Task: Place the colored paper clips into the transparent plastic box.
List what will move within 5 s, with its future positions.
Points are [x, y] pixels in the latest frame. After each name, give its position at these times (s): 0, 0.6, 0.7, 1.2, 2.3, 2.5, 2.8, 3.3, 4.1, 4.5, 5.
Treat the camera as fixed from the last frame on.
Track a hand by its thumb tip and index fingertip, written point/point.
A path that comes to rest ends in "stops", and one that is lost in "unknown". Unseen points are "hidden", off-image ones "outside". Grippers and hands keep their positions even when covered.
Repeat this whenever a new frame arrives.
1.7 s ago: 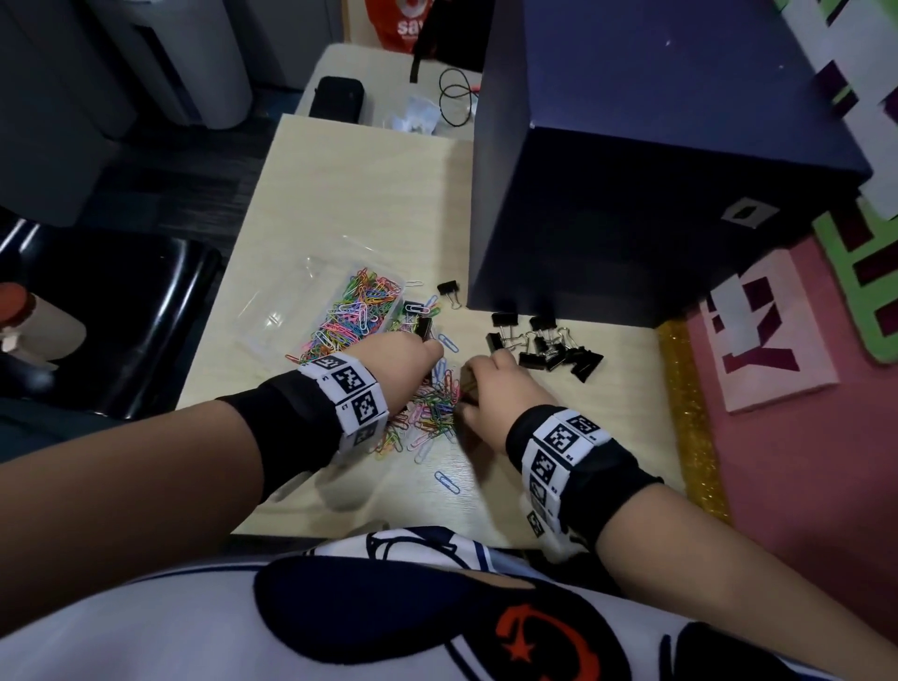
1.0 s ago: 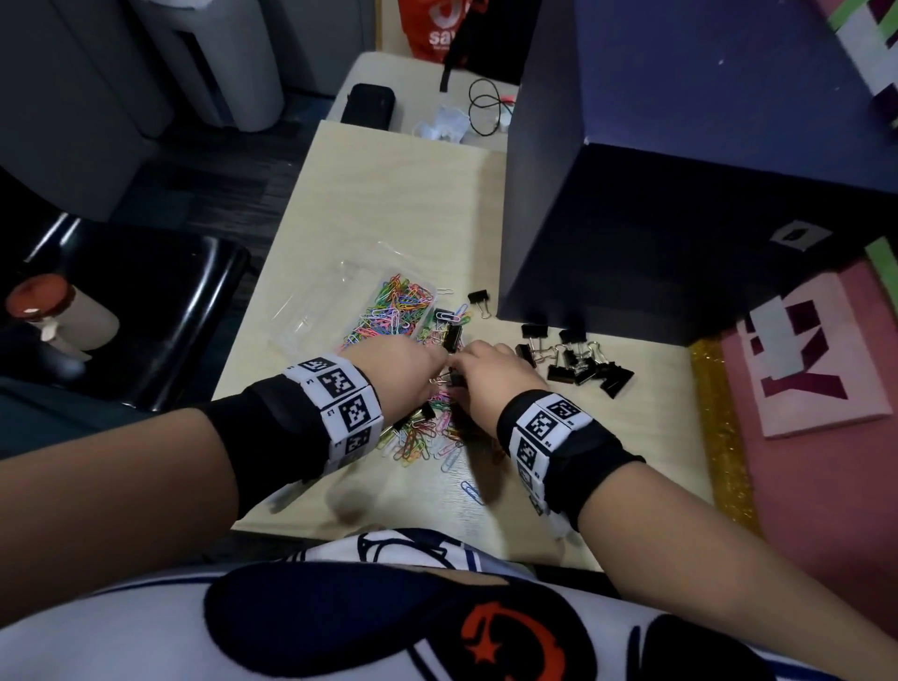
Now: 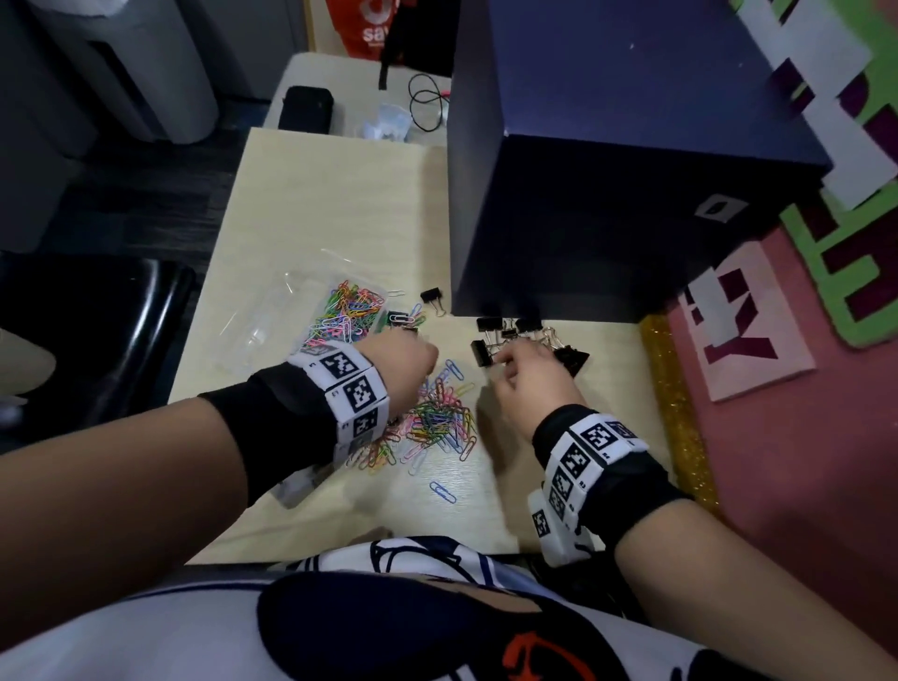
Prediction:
black binder clip: [407, 340] [407, 340] [407, 340] [407, 340] [407, 340] [407, 340] [407, 340] [407, 340] [407, 340] [387, 366] [439, 370]
black binder clip: hidden [392, 361] [392, 361] [392, 361] [392, 361] [392, 361] [392, 361] [392, 361] [392, 361] [361, 373] [385, 389]
black binder clip: hidden hidden hidden [386, 411] [444, 386] [476, 387] [499, 374] [477, 375] hidden hidden hidden
left hand: [414, 377]/[424, 366] [375, 411]/[391, 400] [390, 399]/[392, 396] [362, 385]/[353, 366] [355, 422]/[364, 397] [395, 401]/[395, 393] [467, 340]/[455, 335] [467, 372]/[463, 373] [357, 402]/[373, 394] [344, 413]/[356, 393] [387, 392]/[397, 372]
right hand: [502, 370]/[500, 354] [450, 395]/[435, 383] [451, 391]/[436, 384] [401, 410]/[390, 390] [436, 381]/[446, 377] [469, 384]/[473, 379] [498, 374]/[502, 387] [481, 366]/[473, 375] [457, 366]/[447, 349] [407, 364]/[406, 350] [426, 376]/[442, 351]

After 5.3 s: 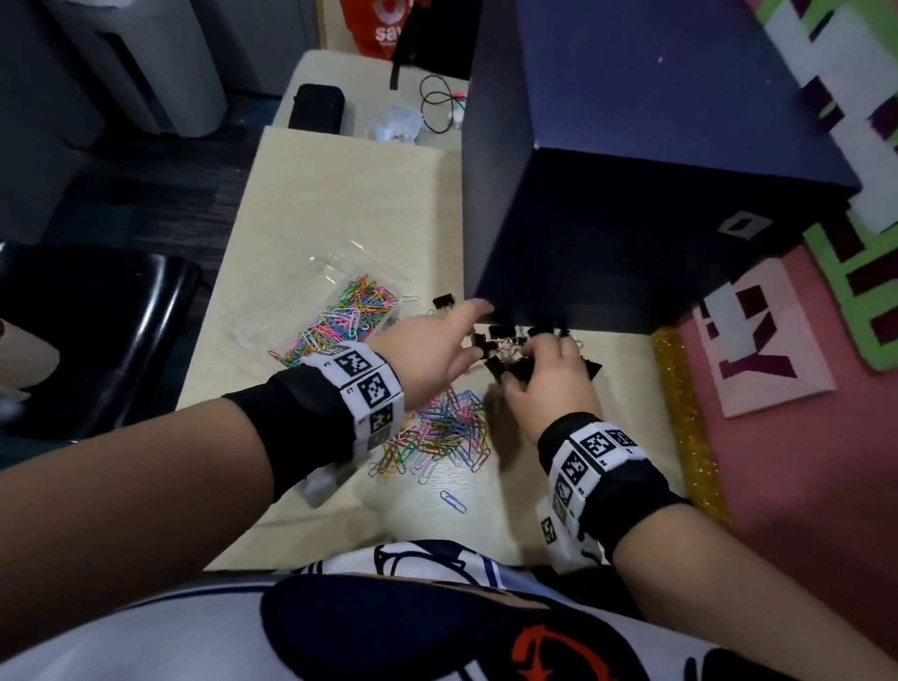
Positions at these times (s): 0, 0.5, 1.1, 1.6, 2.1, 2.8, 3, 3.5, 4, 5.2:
transparent plastic box: [317, 307] [317, 307] [317, 307] [317, 307] [317, 307] [317, 307] [317, 307] [317, 307] [311, 304] [340, 295]
black binder clip: [410, 326] [410, 326] [415, 346] [474, 349] [519, 351] hidden hidden hidden hidden hidden
left hand: [478, 347]/[487, 311] [368, 401]/[388, 387] [359, 404]/[377, 392] [404, 392]/[410, 373] [475, 341]/[474, 327] [426, 344]/[433, 336] [422, 349]/[434, 340] [404, 334]/[418, 316] [312, 359]/[314, 363] [336, 396]/[348, 385]
right hand: [504, 375]/[524, 349] [428, 357]/[420, 331] [409, 352]/[408, 333] [459, 351]/[461, 338] [509, 361]/[505, 334] [503, 360]/[497, 340] [490, 362]/[479, 356] [464, 392]/[443, 365] [423, 326]/[401, 295] [361, 418]/[360, 389]

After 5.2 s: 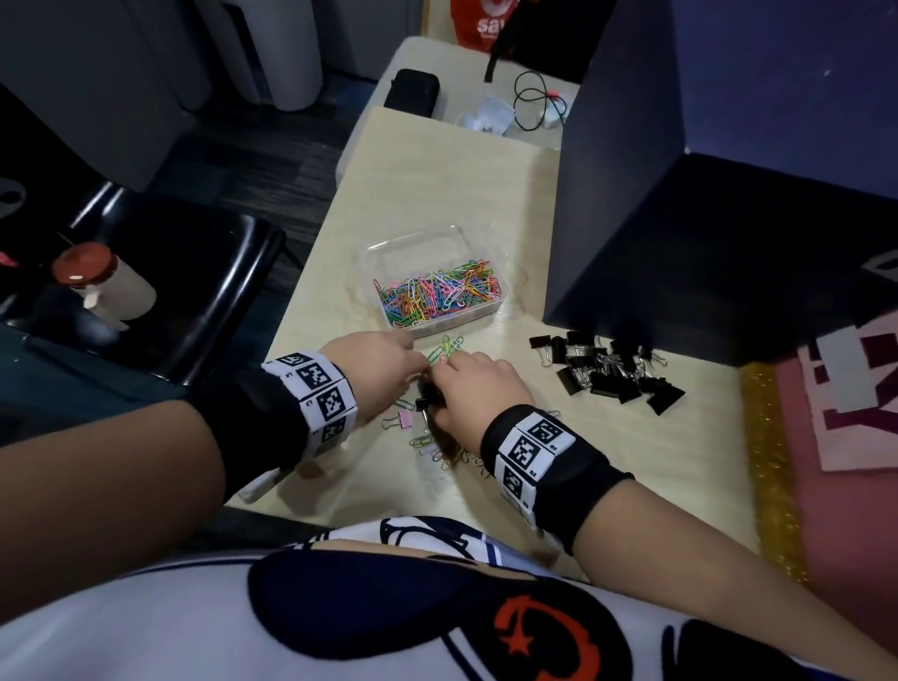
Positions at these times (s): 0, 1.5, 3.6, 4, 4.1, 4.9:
transparent plastic box: [432, 279] [432, 279] [432, 279] [430, 274] [430, 273] [454, 304]
bunch of colored paper clips: [448, 441] [448, 441] [484, 431] [479, 436] [478, 435] [478, 411]
small black binder clip: [421, 404] [433, 389] [544, 371] stops
left hand: [414, 375]/[424, 367] [428, 389]/[435, 379] [413, 423]/[405, 416] [449, 344]/[453, 297] [444, 344]/[448, 297] [460, 423]/[463, 383]
right hand: [434, 401]/[435, 372] [515, 379]/[511, 373] [523, 484]/[539, 485] [532, 409]/[507, 395] [533, 420]/[496, 375] [485, 433]/[492, 392]

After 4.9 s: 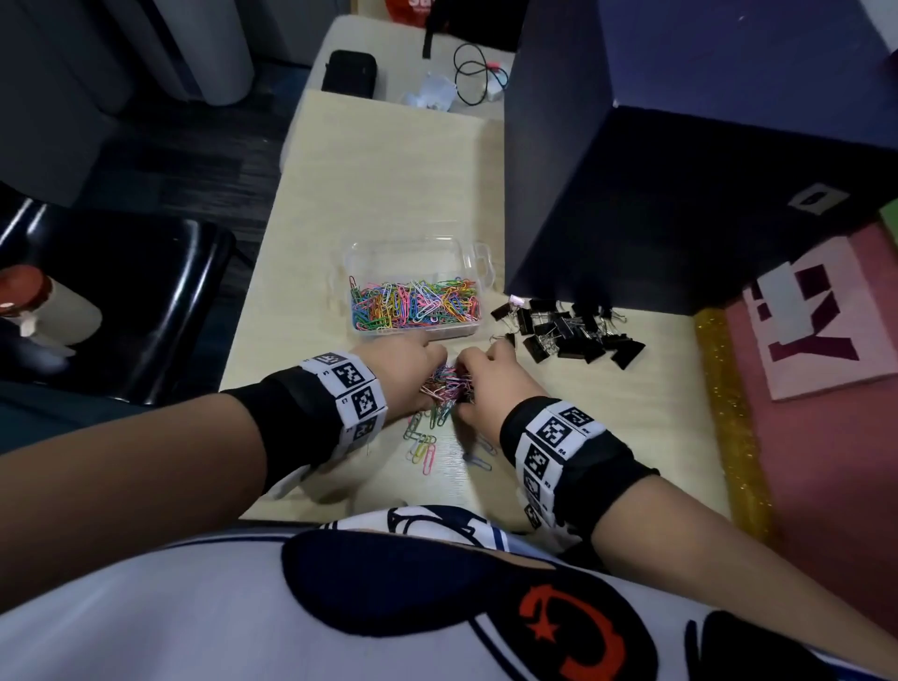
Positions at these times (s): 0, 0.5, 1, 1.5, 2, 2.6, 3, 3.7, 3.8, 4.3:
bunch of colored paper clips: [448, 386] [442, 347] [413, 287] [417, 299] stops
left hand: [434, 402]/[433, 362] [432, 358]/[432, 335] [398, 302]/[406, 274] [395, 336]/[401, 319] [414, 401]/[412, 358] [415, 349]/[418, 344] [399, 307]/[413, 284] [413, 385]/[424, 361] [411, 387]/[431, 353] [417, 474]/[428, 382]
right hand: [460, 409]/[462, 368] [465, 355]/[462, 344] [452, 285]/[449, 262] [473, 314]/[460, 305] [445, 405]/[440, 354] [460, 325]/[457, 324] [462, 295]/[438, 283] [464, 378]/[442, 343] [468, 392]/[439, 360] [486, 458]/[494, 381]

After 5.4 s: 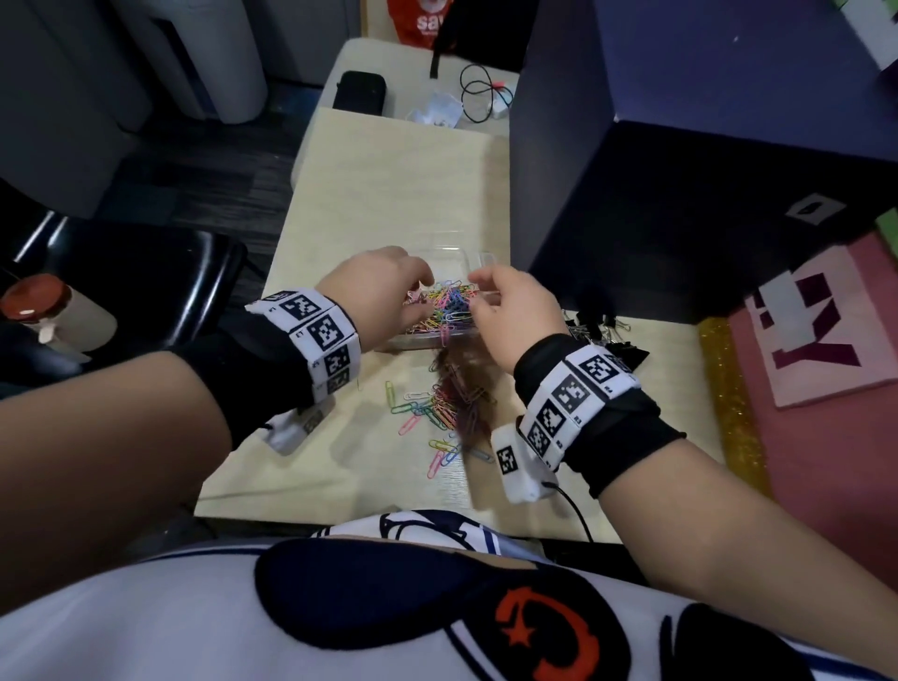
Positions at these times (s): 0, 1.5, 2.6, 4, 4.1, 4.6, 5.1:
left hand: [433, 307]/[430, 280] [406, 306]/[410, 302] [406, 392]/[407, 394] [425, 394]/[421, 383] [425, 392]/[417, 382] [426, 369]/[419, 362] [421, 338]/[429, 323]
right hand: [475, 295]/[466, 279] [469, 312]/[472, 283] [472, 399]/[455, 382] [481, 403]/[465, 388] [491, 398]/[471, 387] [470, 371]/[471, 364] [499, 426]/[509, 377]

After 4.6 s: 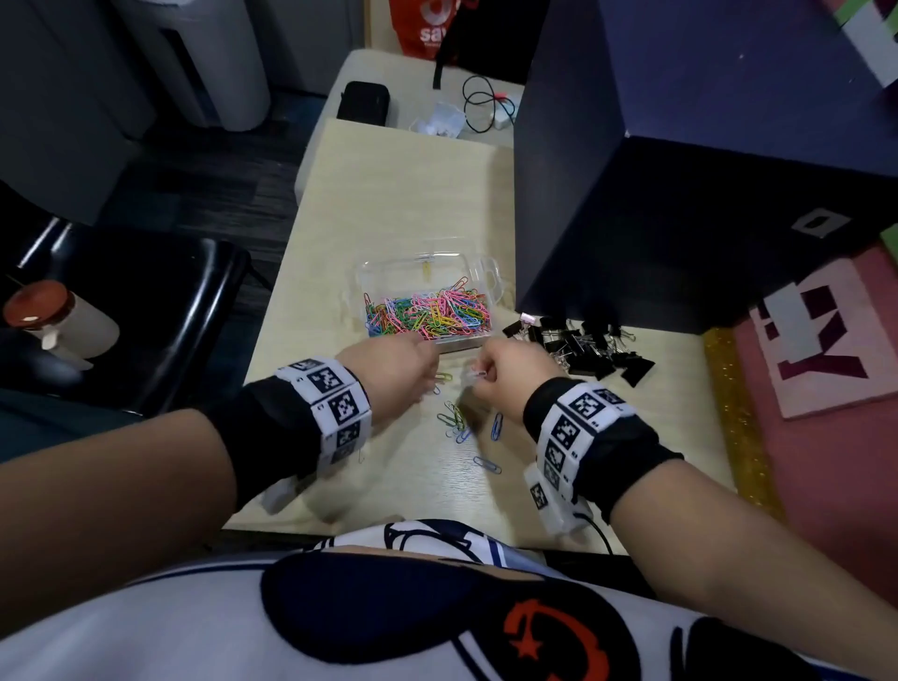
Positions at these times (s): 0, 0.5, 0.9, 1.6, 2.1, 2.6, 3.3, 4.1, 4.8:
left hand: [434, 379]/[426, 371] [429, 348]/[436, 333] [405, 389]/[418, 380] [421, 354]/[415, 349] [426, 338]/[427, 330] [421, 383]/[426, 379] [412, 323]/[409, 317] [415, 361]/[406, 345] [401, 368]/[395, 306]
right hand: [478, 380]/[478, 374] [506, 436]/[516, 387] [473, 435]/[489, 385] [475, 394]/[466, 387] [484, 390]/[485, 364] [475, 397]/[463, 382] [473, 365]/[468, 364] [492, 396]/[493, 397] [464, 307]/[448, 307]

